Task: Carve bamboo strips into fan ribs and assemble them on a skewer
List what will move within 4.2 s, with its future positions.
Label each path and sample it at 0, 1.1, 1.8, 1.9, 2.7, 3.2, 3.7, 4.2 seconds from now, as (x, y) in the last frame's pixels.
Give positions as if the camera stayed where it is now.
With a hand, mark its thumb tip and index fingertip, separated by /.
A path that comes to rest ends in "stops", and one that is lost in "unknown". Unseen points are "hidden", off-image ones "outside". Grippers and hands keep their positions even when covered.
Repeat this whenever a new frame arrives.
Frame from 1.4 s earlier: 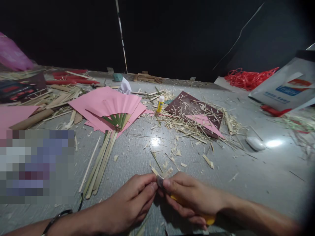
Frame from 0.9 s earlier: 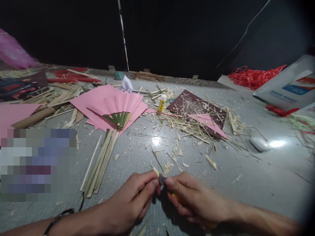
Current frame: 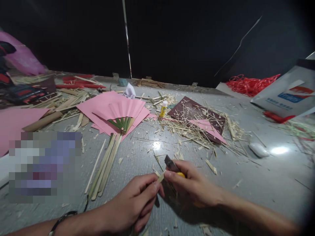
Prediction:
yellow utility knife: (180, 175) (174, 192) (197, 175) (187, 189) (172, 199) (183, 193) (178, 207) (167, 196)
single bamboo strip: (158, 181) (153, 185) (158, 180) (158, 183) (148, 194) (152, 186) (148, 197) (149, 195)
left hand: (163, 180)/(161, 197) (161, 182)/(154, 198) (160, 181)/(161, 195) (162, 184)/(162, 195) (167, 191)/(158, 203) (159, 181)/(160, 187) (172, 205)/(167, 208) (171, 195)/(167, 205)
right hand: (164, 171)/(171, 183) (165, 177)/(175, 203) (185, 151)/(189, 170) (170, 172)/(176, 194) (162, 180)/(168, 206) (169, 173)/(174, 198) (162, 187)/(172, 214) (161, 188)/(166, 217)

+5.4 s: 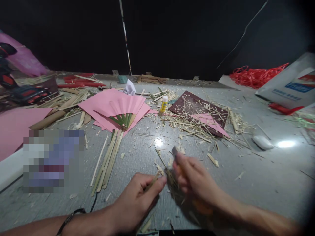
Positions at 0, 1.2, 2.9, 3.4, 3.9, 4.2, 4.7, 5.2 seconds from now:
yellow utility knife: (191, 182) (175, 195) hidden hidden (197, 165) (195, 163) (194, 164) (198, 159)
bundle of bamboo strips: (109, 161) (109, 161) (109, 161) (109, 161) (109, 161) (104, 168) (106, 162) (102, 164)
left hand: (168, 178)/(152, 202) (170, 183)/(164, 211) unknown
right hand: (176, 153)/(178, 174) (165, 168)/(171, 193) unknown

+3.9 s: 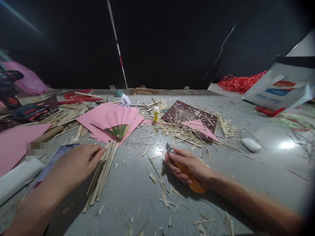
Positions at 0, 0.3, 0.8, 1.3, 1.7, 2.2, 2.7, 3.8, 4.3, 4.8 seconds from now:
yellow utility knife: (185, 170) (183, 169) (180, 165) (186, 165) (186, 167) (191, 161) (175, 139) stops
bundle of bamboo strips: (102, 172) (98, 180) (100, 172) (96, 176) (89, 172) (90, 176) (81, 163) (138, 154) (117, 143) (107, 140)
yellow glue stick: (156, 115) (156, 115) (156, 115) (156, 115) (156, 115) (156, 115) (156, 115) (156, 115) (154, 111) (152, 107)
right hand: (168, 154)/(168, 162) (170, 152)/(165, 161) (169, 156)/(166, 166) (172, 149)/(174, 158) (172, 151)/(176, 160) (177, 147)/(176, 149) (154, 205)/(143, 177) (135, 167)/(137, 173) (145, 114)/(152, 115) (152, 106)/(155, 104)

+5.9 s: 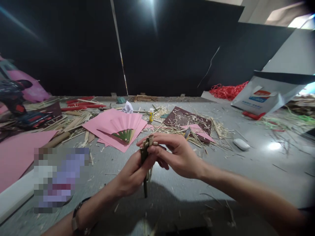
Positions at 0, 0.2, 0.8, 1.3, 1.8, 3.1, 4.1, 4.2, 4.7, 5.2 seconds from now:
bundle of bamboo strips: (147, 161) (148, 162) (147, 160) (144, 162) (146, 160) (154, 171) (171, 149) (170, 148) (170, 152) (170, 152)
left hand: (157, 154)/(165, 166) (159, 158)/(167, 165) (155, 160)/(157, 173) (155, 160)/(156, 171) (154, 161)/(155, 174) (158, 159)/(157, 170) (173, 174)/(171, 178) (172, 174)/(171, 179) (169, 169)/(170, 172) (168, 165)/(168, 172)
right hand: (147, 150)/(141, 156) (152, 151)/(147, 160) (154, 154)/(146, 137) (151, 155)/(138, 149) (151, 158)/(137, 148) (167, 173)/(165, 177) (166, 149)/(160, 157) (166, 150)/(159, 154) (163, 153)/(163, 156) (164, 154)/(165, 155)

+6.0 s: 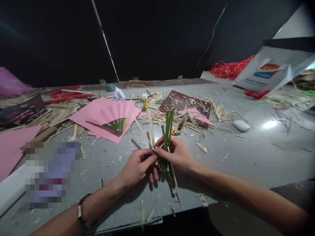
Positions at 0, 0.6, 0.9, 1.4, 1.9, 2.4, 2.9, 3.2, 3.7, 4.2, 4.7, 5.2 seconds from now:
bundle of bamboo strips: (163, 142) (164, 142) (164, 141) (162, 140) (159, 140) (159, 139) (161, 138) (159, 137) (154, 135) (153, 131) (154, 131) (161, 134)
thin wooden skewer: (176, 182) (177, 179) (187, 179) (183, 178) (180, 179) (179, 177) (179, 174) (182, 171) (189, 169) hidden hidden hidden
left hand: (162, 156)/(159, 164) (159, 154)/(159, 160) (161, 161)/(161, 164) (160, 154)/(159, 159) (153, 148)/(152, 155) (152, 147)/(151, 155) (161, 153)/(160, 157) (156, 149)/(156, 155) (150, 144)/(151, 149) (151, 144)/(152, 150) (150, 144)/(152, 150) (155, 149)/(157, 158)
right hand: (155, 150)/(156, 148) (159, 140)/(159, 148) (161, 137)/(164, 149) (160, 149)/(159, 145) (159, 150)/(159, 144) (156, 144)/(159, 144) (157, 143)/(159, 143) (159, 141)/(158, 142) (160, 147)/(159, 140) (160, 140)/(161, 142) (163, 133)/(162, 135) (161, 136)/(161, 138)

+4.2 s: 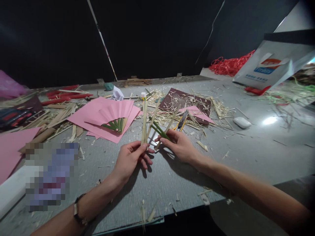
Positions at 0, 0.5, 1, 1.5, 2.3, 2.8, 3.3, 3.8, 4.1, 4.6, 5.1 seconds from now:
bundle of bamboo strips: (153, 130) (153, 130) (161, 133) (160, 132) (157, 131) (158, 133) (160, 134) stops
left hand: (150, 144)/(152, 149) (150, 143)/(152, 149) (155, 148)/(157, 158) (156, 149)/(159, 158) (154, 145)/(156, 153) (154, 146)/(157, 154) (155, 147)/(158, 155) (156, 148)/(158, 155) (154, 147)/(156, 156) stops
right hand: (159, 139)/(161, 141) (163, 132)/(162, 134) (161, 135)/(161, 137) (160, 134)/(161, 140) (162, 135)/(162, 138) (167, 129)/(166, 130) (170, 124)/(170, 125) (170, 125)/(170, 125) (169, 125)/(169, 126) (172, 123)/(172, 124) (173, 118)/(176, 121)

